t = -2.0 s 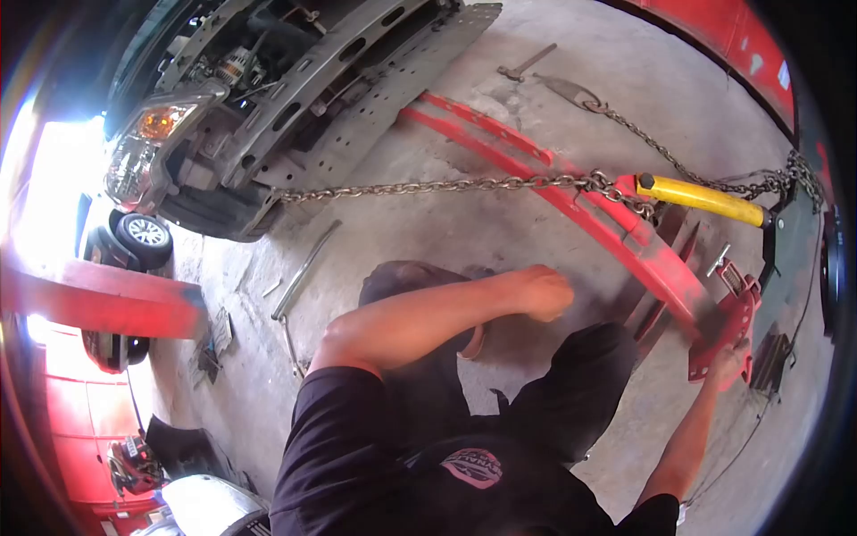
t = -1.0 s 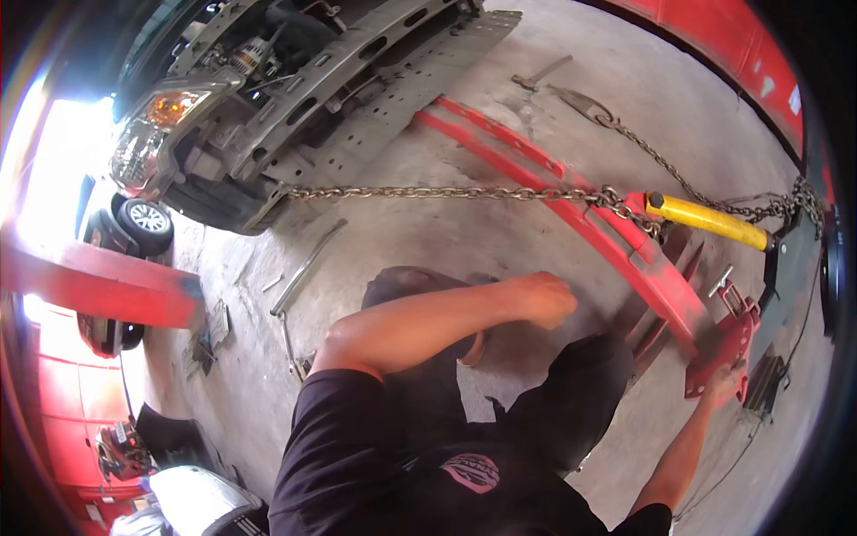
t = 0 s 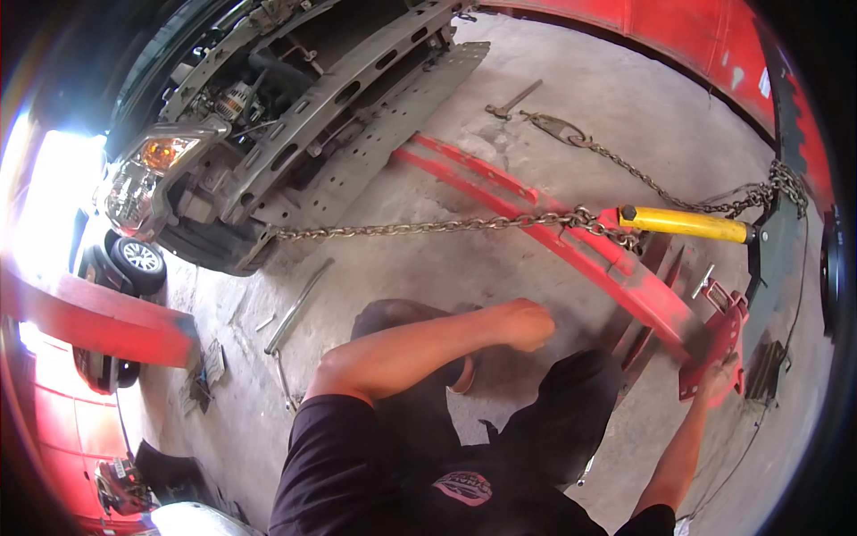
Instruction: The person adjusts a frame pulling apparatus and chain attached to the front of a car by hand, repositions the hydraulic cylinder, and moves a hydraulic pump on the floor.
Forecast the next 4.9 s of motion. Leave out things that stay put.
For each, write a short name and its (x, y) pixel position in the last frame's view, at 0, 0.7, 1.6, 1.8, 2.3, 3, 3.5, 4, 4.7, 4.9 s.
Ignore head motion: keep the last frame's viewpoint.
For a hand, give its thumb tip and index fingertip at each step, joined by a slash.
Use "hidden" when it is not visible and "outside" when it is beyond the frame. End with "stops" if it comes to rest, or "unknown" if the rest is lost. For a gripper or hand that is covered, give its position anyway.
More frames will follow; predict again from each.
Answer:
left hand: (537, 345)/(532, 338) (538, 344)/(532, 337) (538, 339)/(532, 332) (536, 340)/(531, 333) (538, 338)/(532, 331) (540, 340)/(534, 330) (541, 335)/(534, 326) (539, 333)/(534, 322) (425, 235)/(422, 223) (417, 223)/(418, 218)

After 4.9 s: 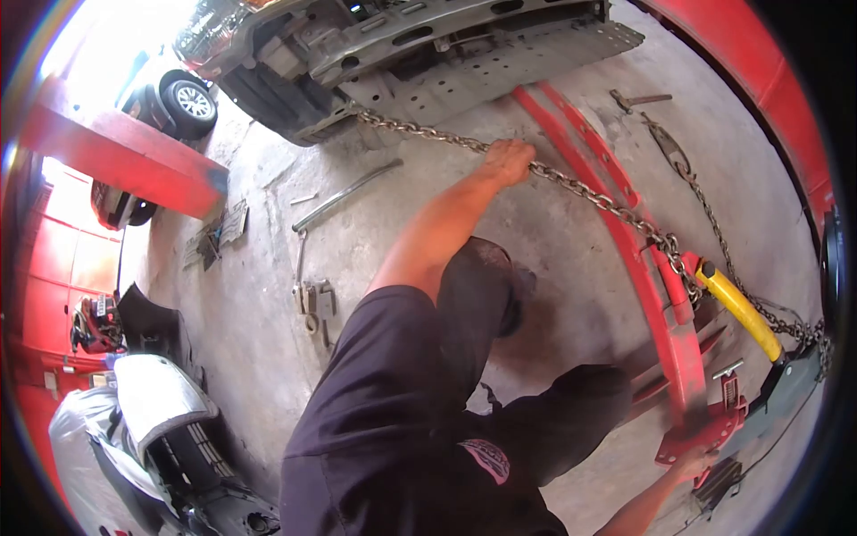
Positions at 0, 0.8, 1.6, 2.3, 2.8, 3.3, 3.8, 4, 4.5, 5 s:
steel pulling chain: (536, 167) (566, 196) (727, 429) stops
left hand: (523, 166)/(525, 161) (522, 186)/(525, 176) (624, 351)/(644, 339) (605, 341)/(618, 334) (607, 351)/(619, 343) (604, 353)/(613, 345) (603, 355)/(608, 345) (603, 356)/(609, 346) (604, 354)/(606, 344) (606, 349)/(608, 337)
right hand: (714, 443)/(715, 449) (715, 443)/(714, 450) (706, 450)/(710, 450) stops

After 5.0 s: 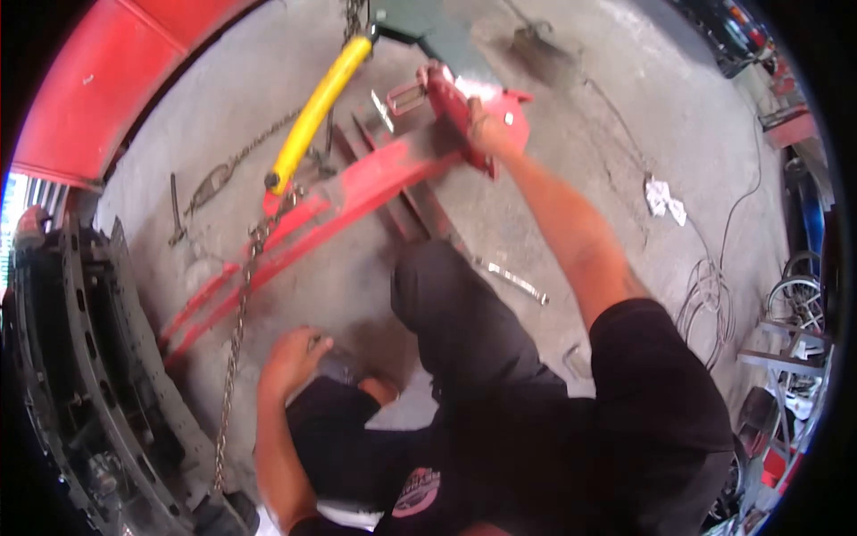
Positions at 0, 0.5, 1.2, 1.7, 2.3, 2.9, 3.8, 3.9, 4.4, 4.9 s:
left hand: (326, 342)/(321, 334) (323, 351)/(317, 342) (321, 346)/(317, 342) (320, 346)/(316, 345) (320, 346)/(314, 333) (319, 346)/(313, 334) (318, 344)/(312, 344) (315, 344)/(310, 341) (300, 346)/(295, 343) (217, 424)/(223, 410)

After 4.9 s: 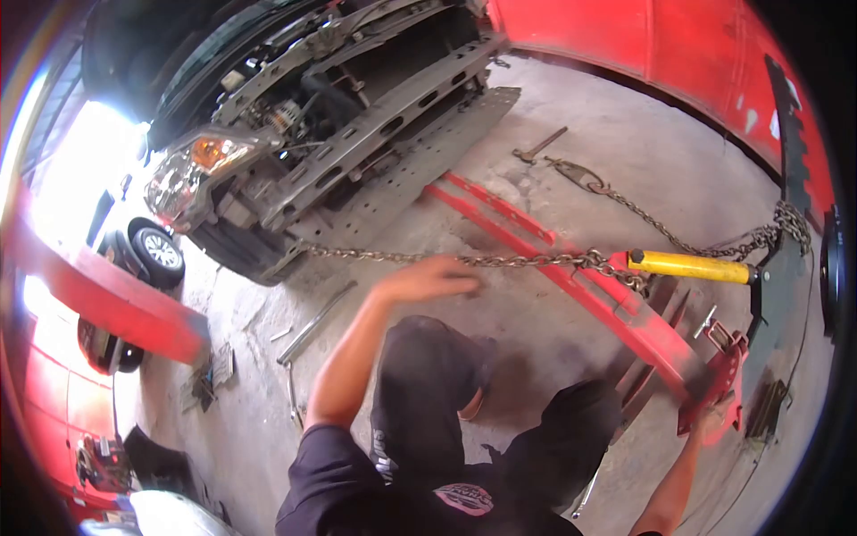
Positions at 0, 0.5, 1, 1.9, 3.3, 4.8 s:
left hand: (474, 287)/(476, 285) (412, 322)/(411, 326) (472, 334)/(474, 315) (483, 326)/(482, 319) (501, 321)/(499, 320) (498, 320)/(496, 318)

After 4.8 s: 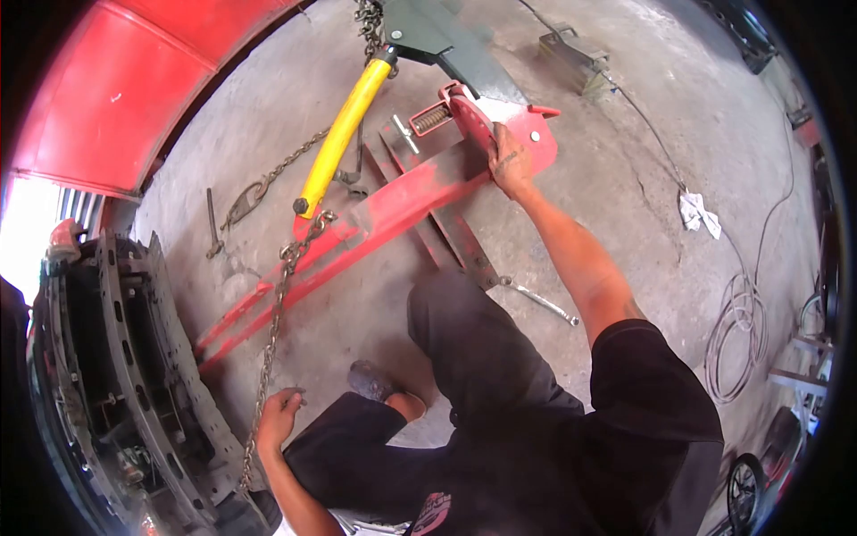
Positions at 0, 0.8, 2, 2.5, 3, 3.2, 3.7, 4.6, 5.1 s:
steel pulling chain: (266, 359) (274, 361) (277, 342) (284, 335) (285, 338) (284, 344) (280, 369) (274, 292) (274, 292)
left hand: (299, 397)/(300, 393) (295, 395)/(297, 393) (265, 400)/(267, 403) (272, 390)/(282, 397) (273, 395)/(281, 403) (274, 400)/(281, 407) (273, 408)/(283, 415) (307, 365)/(301, 365) (308, 210)/(290, 199)
right hand: (492, 144)/(496, 126) (496, 150)/(505, 143) (517, 197)/(522, 189) (516, 193)/(521, 183) (512, 195)/(519, 184) (513, 194)/(520, 183) (513, 188)/(520, 181) (513, 189)/(520, 185) (514, 184)/(526, 182)

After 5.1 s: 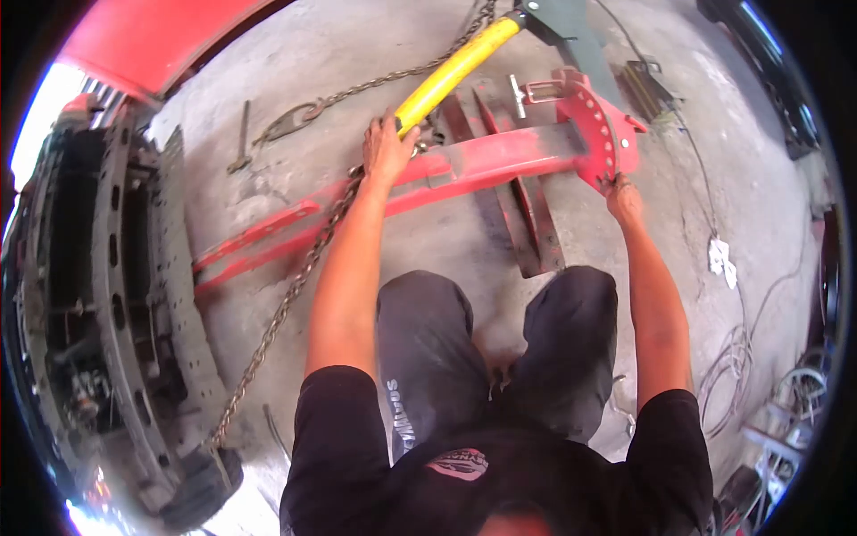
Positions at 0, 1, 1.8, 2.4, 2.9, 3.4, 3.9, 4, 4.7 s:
right hand: (607, 177)/(615, 179) (645, 259)/(650, 241) (656, 241)/(657, 235) (658, 236)/(660, 238) (624, 258)/(625, 259) (656, 253)/(657, 245) (645, 248)/(644, 243) (645, 248)/(645, 243) (648, 254)/(649, 251)

